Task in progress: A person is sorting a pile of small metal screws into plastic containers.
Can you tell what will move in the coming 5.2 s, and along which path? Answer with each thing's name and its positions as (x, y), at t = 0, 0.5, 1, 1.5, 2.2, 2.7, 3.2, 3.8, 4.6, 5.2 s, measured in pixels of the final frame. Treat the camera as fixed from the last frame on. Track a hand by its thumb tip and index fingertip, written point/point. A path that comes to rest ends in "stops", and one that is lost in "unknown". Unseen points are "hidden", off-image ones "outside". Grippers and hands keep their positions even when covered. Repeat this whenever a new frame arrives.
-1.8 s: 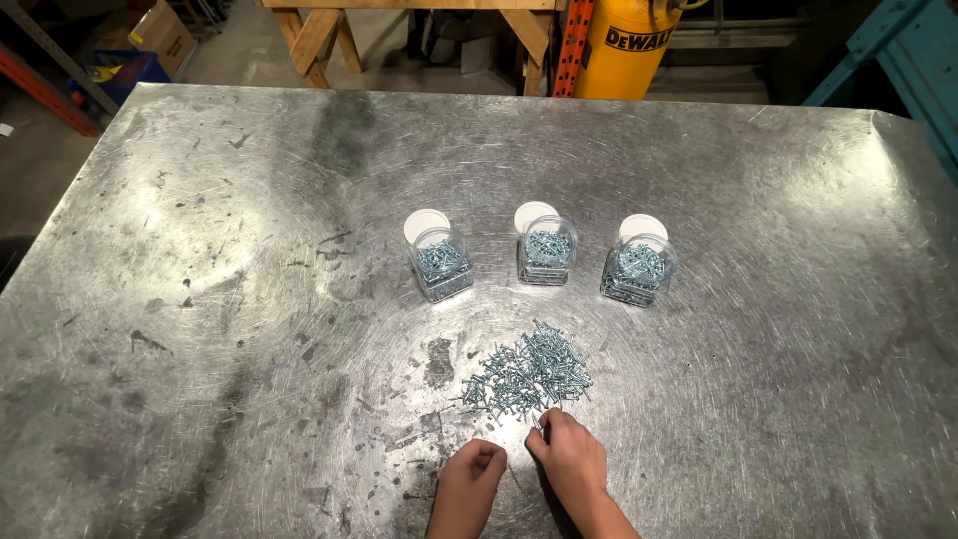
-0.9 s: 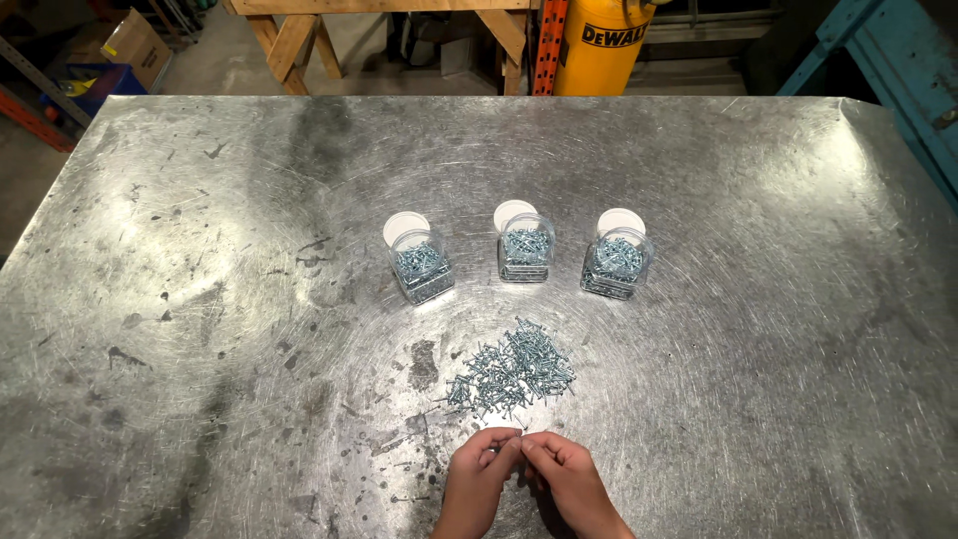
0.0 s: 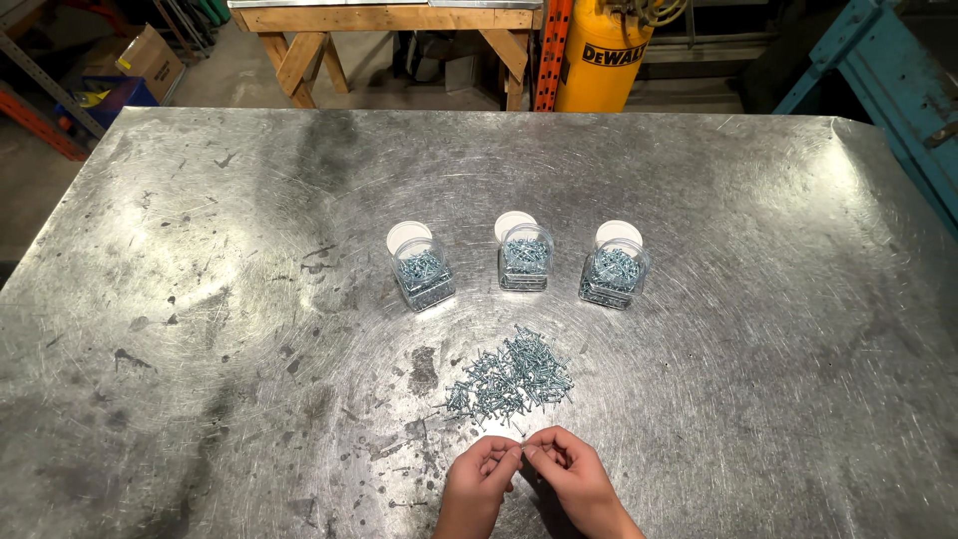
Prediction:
small metal screw: (522, 445) (598, 382) hidden hidden hidden hidden hidden hidden hidden hidden
small metal screw: hidden hidden hidden hidden (526, 444) (523, 443) (532, 449) (591, 394) hidden hidden
left hand: (518, 452)/(521, 455) (506, 455)/(510, 449) (498, 452)/(503, 452) (490, 457)/(496, 465) (521, 454)/(522, 457) (517, 453)/(527, 458) (515, 463)/(520, 465) (514, 474)/(519, 478) (507, 462)/(511, 471) (503, 466)/(507, 472)
right hand: (527, 451)/(524, 452) (603, 380)/(591, 385) (639, 319)/(639, 316) (517, 433)/(531, 431) (531, 447)/(528, 454) (524, 451)/(526, 450) (536, 458)/(536, 448) (589, 398)/(586, 397) (542, 409)/(551, 405) (551, 410)/(556, 419)

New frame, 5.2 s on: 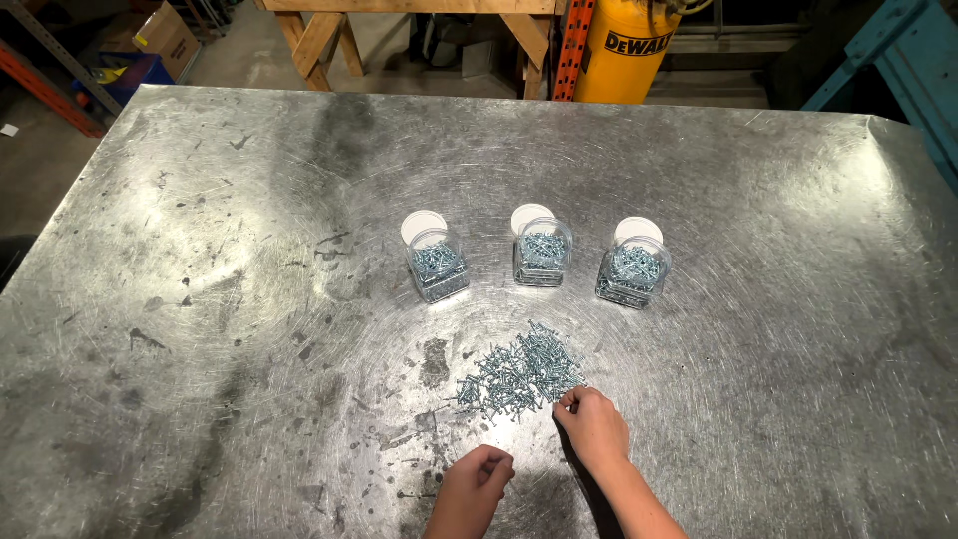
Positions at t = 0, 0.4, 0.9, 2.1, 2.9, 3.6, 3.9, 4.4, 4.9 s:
small metal screw: (560, 404) (565, 427) (548, 456) hidden hidden hidden hidden hidden hidden
small metal screw: hidden hidden hidden hidden (496, 390) (440, 269) hidden hidden hidden
left hand: (510, 461)/(513, 467) (515, 460)/(522, 466) (540, 461)/(541, 457) (476, 385)/(481, 383) (495, 390)/(498, 384) (441, 276)/(441, 267) (480, 371)/(482, 357) (478, 380)/(483, 378) (490, 364)/(489, 358)
right hand: (560, 407)/(564, 416) (564, 433)/(563, 437) (550, 466)/(547, 455) (542, 457)/(531, 453) (539, 462)/(530, 458) (537, 464)/(531, 461) (540, 462)/(534, 461) (542, 476)/(535, 471) (542, 472)/(536, 468)

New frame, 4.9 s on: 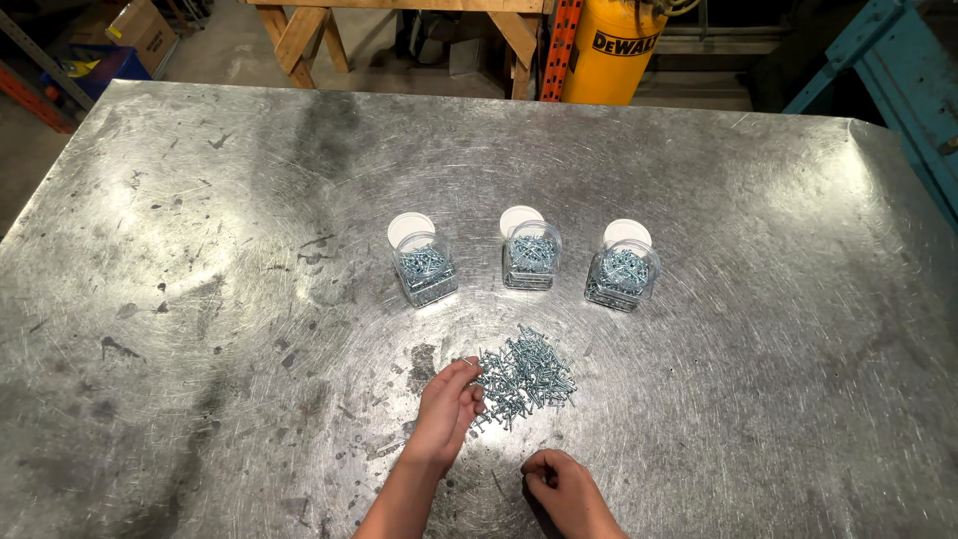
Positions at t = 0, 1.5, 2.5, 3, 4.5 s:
small metal screw: hidden hidden (479, 387) (583, 290) hidden
left hand: (478, 370)/(477, 364) (480, 397)/(484, 393) (475, 399)/(480, 396) (580, 314)/(577, 305) (499, 425)/(497, 415)
right hand: (531, 478)/(525, 474) (530, 485)/(522, 481) (530, 487)/(524, 484) (531, 496)/(527, 489) (525, 413)/(525, 407)

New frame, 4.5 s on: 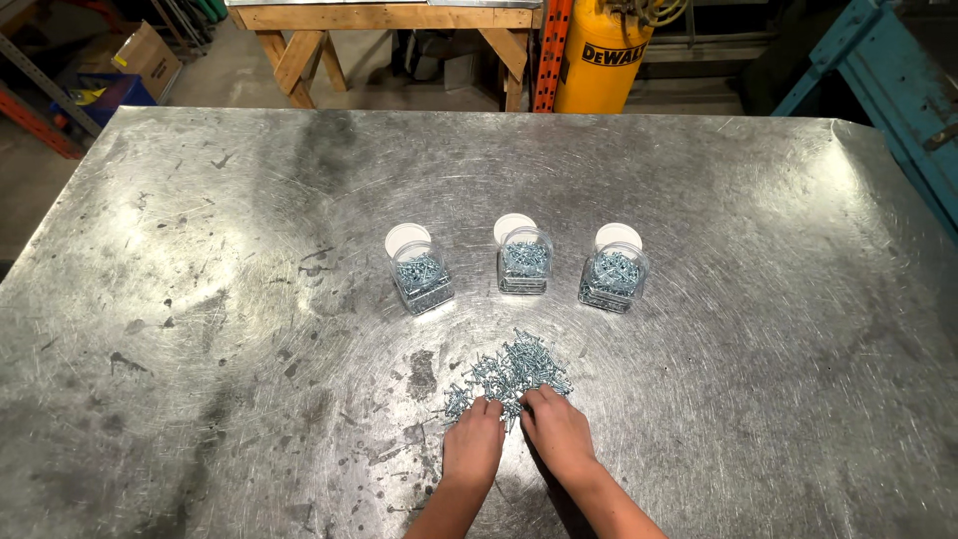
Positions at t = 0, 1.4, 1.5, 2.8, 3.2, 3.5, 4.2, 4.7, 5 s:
small metal screw: hidden hidden hidden hidden hidden (557, 410) (575, 419) (547, 261) hidden
left hand: (499, 425)/(497, 415) (503, 435)/(497, 430) (515, 436)/(504, 428) (499, 439)/(499, 433) (475, 437)/(485, 424) (472, 432)/(482, 424) (485, 421)/(490, 410) stops
right hand: (525, 412)/(525, 407) (597, 343)/(595, 340) (566, 391)/(564, 384) (538, 257)/(540, 254) (560, 402)/(566, 397) (551, 411)/(561, 414) (582, 424)/(584, 425) (548, 265)/(552, 258) (564, 288)/(561, 282)

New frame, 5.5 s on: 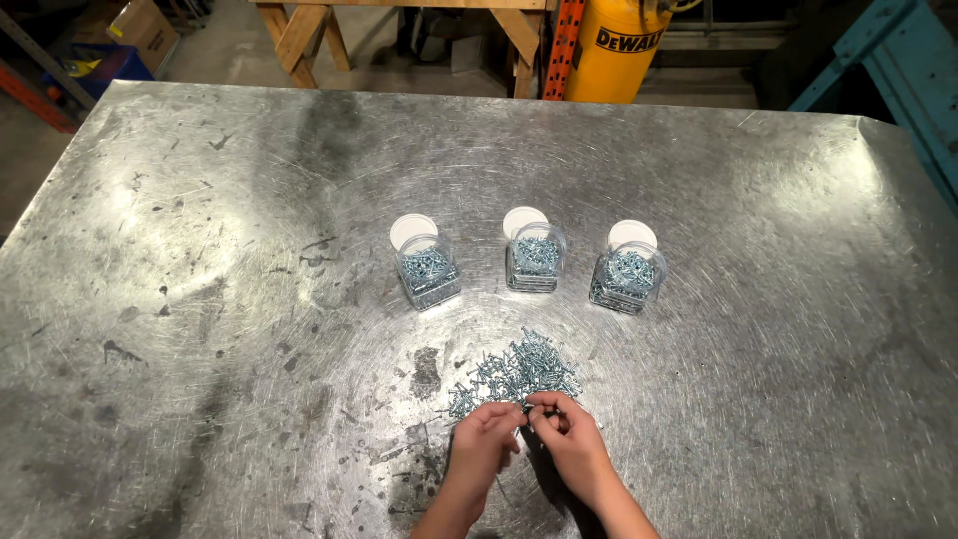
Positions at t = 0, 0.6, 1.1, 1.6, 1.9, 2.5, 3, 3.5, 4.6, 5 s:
small metal screw: (525, 409) (551, 296) hidden hidden hidden hidden hidden hidden hidden hidden
small metal screw: hidden hidden hidden (575, 420) (565, 388) (557, 251) hidden hidden hidden hidden
left hand: (519, 416)/(524, 416) (504, 431)/(502, 420) (493, 438)/(488, 430) (497, 442)/(496, 435) (498, 440)/(495, 438) (492, 442)/(489, 434) (474, 430)/(475, 425) (481, 417)/(475, 404) (504, 416)/(492, 403) (497, 417)/(496, 411)
right hand: (535, 418)/(526, 403) (553, 299)/(548, 295) (576, 361)/(588, 368) (577, 422)/(579, 427) (569, 400)/(565, 380) (557, 257)/(556, 246) (516, 424)/(517, 409) (511, 433)/(512, 418) (527, 430)/(548, 429) (528, 431)/(554, 440)

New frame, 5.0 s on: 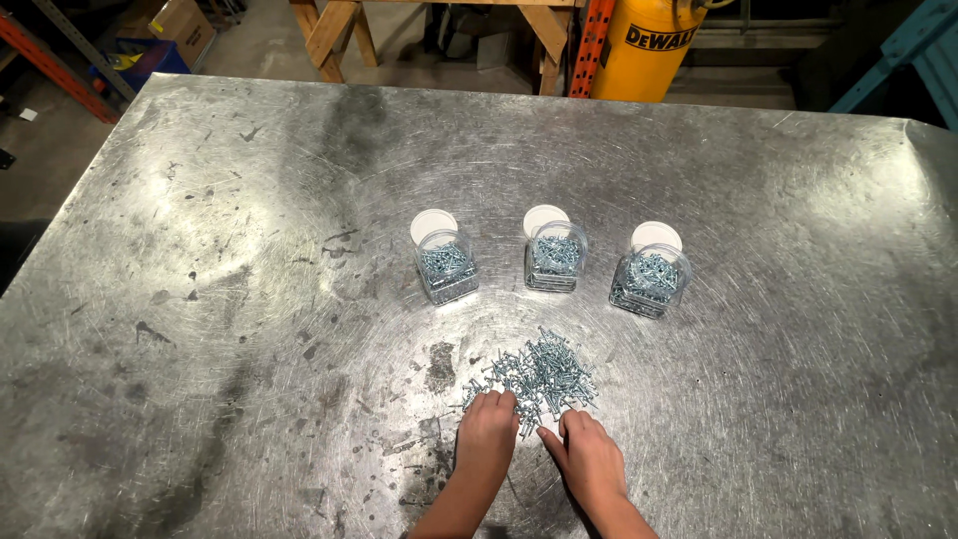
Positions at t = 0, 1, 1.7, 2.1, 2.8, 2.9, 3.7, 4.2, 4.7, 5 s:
small metal screw: hidden hidden (499, 310) (499, 311) (556, 252) (556, 251) hidden hidden hidden hidden
small metal screw: hidden hidden hidden hidden hidden hidden hidden (511, 392) (656, 277) hidden
left hand: (511, 416)/(510, 410) (506, 352)/(510, 346) (484, 323)/(487, 314) (481, 325)/(492, 319) (557, 253)/(561, 256) (555, 255)/(556, 254) (508, 400)/(508, 399) (517, 390)/(525, 396) (655, 280)/(656, 284) (634, 295)/(640, 289)
right hand: (542, 432)/(567, 442) (555, 439)/(565, 450) (558, 436)/(567, 448) (550, 444)/(565, 451) stops

